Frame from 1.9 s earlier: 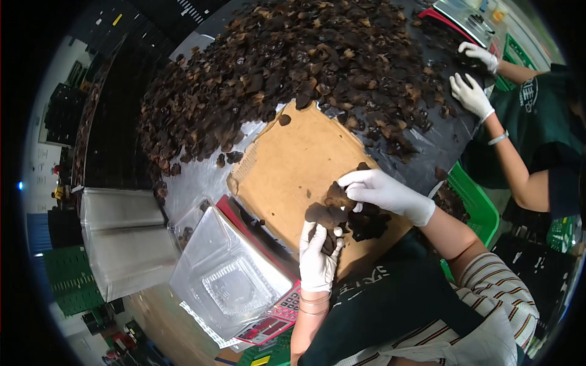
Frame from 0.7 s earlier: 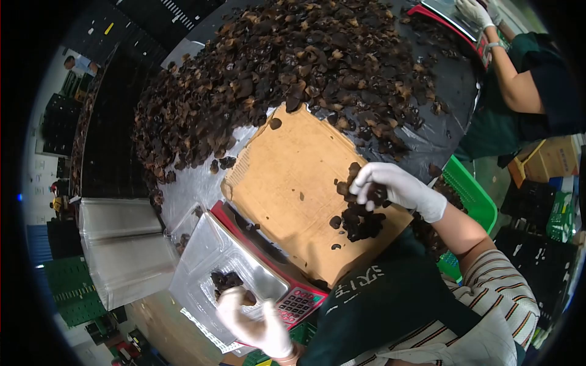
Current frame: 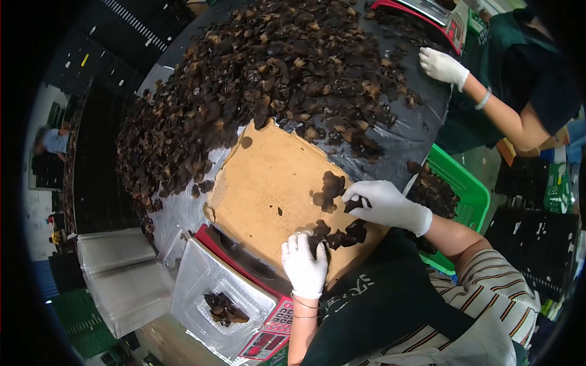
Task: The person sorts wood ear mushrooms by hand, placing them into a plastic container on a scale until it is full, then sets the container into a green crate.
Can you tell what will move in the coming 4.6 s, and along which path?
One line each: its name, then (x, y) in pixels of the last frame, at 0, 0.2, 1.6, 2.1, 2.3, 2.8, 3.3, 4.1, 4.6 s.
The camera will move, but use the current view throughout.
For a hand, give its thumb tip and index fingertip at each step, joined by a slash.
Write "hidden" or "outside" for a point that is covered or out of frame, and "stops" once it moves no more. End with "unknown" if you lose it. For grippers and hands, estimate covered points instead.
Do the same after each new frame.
handful of wood ear mushrooms: hidden hidden (299, 240) (302, 247) (299, 248) (317, 249) (336, 236) (317, 240) (312, 251)
left hand: (319, 246)/(311, 233) (318, 247)/(304, 226) (349, 253)/(346, 246) (297, 251)/(289, 234) (303, 251)/(295, 241) (320, 255)/(316, 246) (347, 231)/(351, 223) (314, 239)/(309, 230) (310, 242)/(310, 241)
right hand: (355, 212)/(347, 200) (353, 216)/(346, 202) (368, 226)/(363, 228) (312, 242)/(310, 232) (309, 228)/(308, 225) (390, 227)/(382, 223) (378, 190)/(368, 171) (352, 200)/(350, 186) (352, 208)/(340, 204)

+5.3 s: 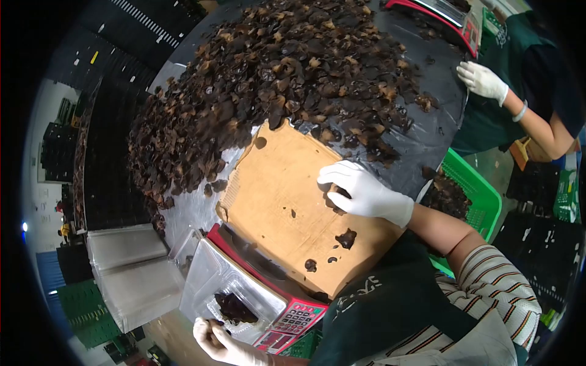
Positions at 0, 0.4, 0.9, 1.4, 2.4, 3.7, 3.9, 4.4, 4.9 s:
small bunch of wood ear mushrooms: hidden hidden (328, 264) (334, 258) (349, 254) (338, 250) (318, 272) hidden hidden
left hand: (214, 324)/(205, 318) (308, 295)/(293, 279) (321, 264)/(321, 251) (314, 253)/(324, 242) (356, 253)/(351, 238) (337, 255)/(340, 247) (314, 281)/(310, 275) (214, 330)/(201, 330) (219, 322)/(215, 321)
right hand: (332, 196)/(322, 181) (341, 205)/(327, 202) (351, 221)/(342, 209) (331, 253)/(323, 248) (313, 229)/(314, 224) (375, 237)/(374, 234) (368, 241)/(365, 237) (370, 251)/(374, 247) (332, 264)/(328, 259)

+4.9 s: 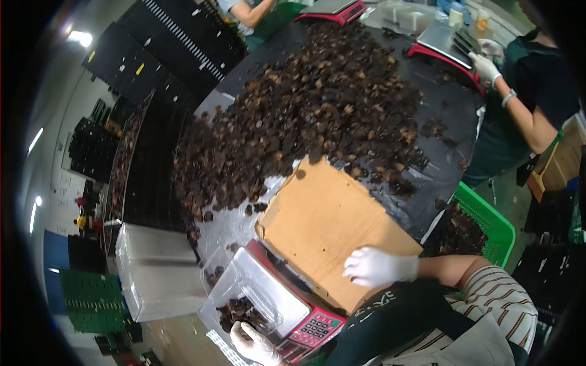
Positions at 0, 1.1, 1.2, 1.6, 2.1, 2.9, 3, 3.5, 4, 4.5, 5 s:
heap of wood ear mushrooms: hidden (245, 166) (245, 164) (270, 179) (318, 225) (313, 216) (313, 216) (325, 236) (299, 221) (307, 224) (309, 230)
left hand: (242, 324)/(238, 324) (208, 186)/(200, 193) (205, 180)/(198, 185) (234, 169)/(241, 168) (287, 215)/(290, 204) (211, 200)/(203, 205) (229, 190)/(220, 192) (296, 215)/(295, 199) (242, 228)/(242, 233) (255, 202)/(264, 201) (216, 259)/(212, 259)
right hand: (354, 280)/(351, 275) (255, 121)/(262, 115) (246, 123)/(253, 117) (250, 148)/(249, 150) (314, 209)/(304, 210) (242, 167)/(237, 154) (249, 178)/(248, 168) (320, 210)/(308, 201) (338, 211)/(328, 203) (342, 212)/(330, 203) (317, 220)/(306, 206)

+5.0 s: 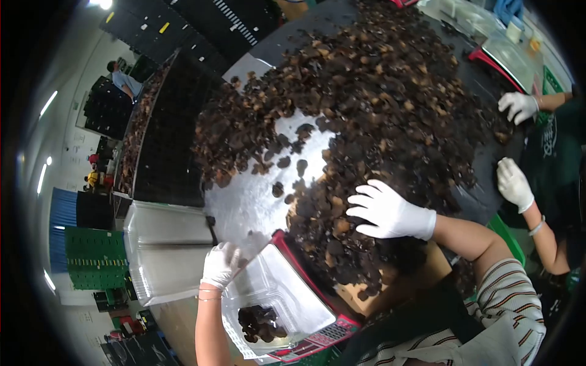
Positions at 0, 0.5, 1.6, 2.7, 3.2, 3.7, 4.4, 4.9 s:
handful of wood ear mushrooms: hidden hidden (379, 278) (392, 279) (383, 278) (388, 281) (385, 279) (381, 297)
left hand: (239, 251)/(233, 249) (271, 334)/(250, 313) (394, 293)/(387, 278) (396, 286)/(390, 265) (389, 272)/(388, 269) (395, 278)/(391, 263) (389, 280)/(385, 271) (378, 311)/(381, 297)
right hand: (361, 229)/(353, 211) (414, 279)/(410, 275) (438, 282)/(434, 272) (413, 279)/(407, 276) (411, 279)/(405, 274) (425, 257)/(419, 254) (421, 286)/(419, 276) (402, 289)/(396, 275)

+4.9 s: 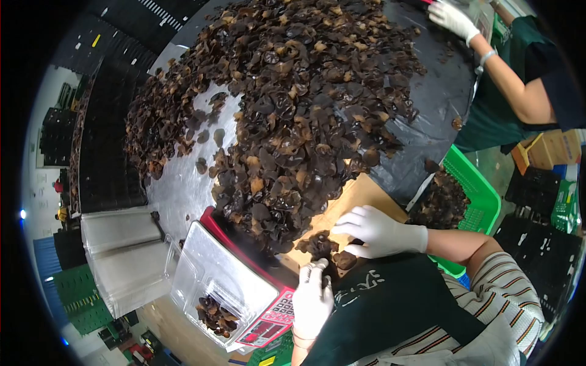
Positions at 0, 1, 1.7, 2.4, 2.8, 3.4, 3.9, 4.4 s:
handful of wood ear mushrooms: (325, 261) hidden (329, 259) (330, 258) (327, 256) (338, 259) (327, 258) (324, 246)
left hand: (326, 278)/(324, 261) (329, 239)/(314, 216) (336, 260)/(328, 250) (335, 262)/(329, 256) (325, 256)/(321, 249) (351, 262)/(351, 256) (328, 263)/(320, 245) (326, 248)/(316, 228)
right hand: (350, 249)/(337, 233) (370, 214)/(371, 206) (359, 216)/(350, 204) (333, 236)/(334, 233) (395, 234)/(398, 230) (358, 241)/(350, 234) (354, 190)/(347, 176) (341, 243)/(328, 229)

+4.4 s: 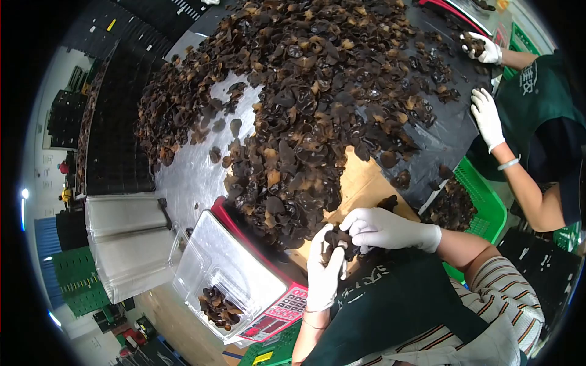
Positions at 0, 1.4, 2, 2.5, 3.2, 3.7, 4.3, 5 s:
handful of wood ear mushrooms: (337, 243) (338, 253) (333, 261) (327, 260) (336, 254) (325, 257) (343, 247) (322, 254)
large dark wood ear mushroom: hidden hidden hidden hidden hidden (345, 208) (352, 197) (386, 184)
left hand: (339, 246)/(330, 225) (347, 268)/(334, 242) (337, 264)/(319, 239) (332, 256)/(314, 237) (343, 252)/(337, 247) (335, 252)/(326, 242) (351, 243)/(349, 238) (333, 245)/(332, 241)
right hand: (354, 241)/(342, 227) (400, 199)/(393, 183) (375, 207)/(366, 200) (379, 210)/(367, 204) (365, 230)/(360, 223) (347, 206)/(349, 203) (363, 192)/(351, 196) (394, 181)/(386, 177)

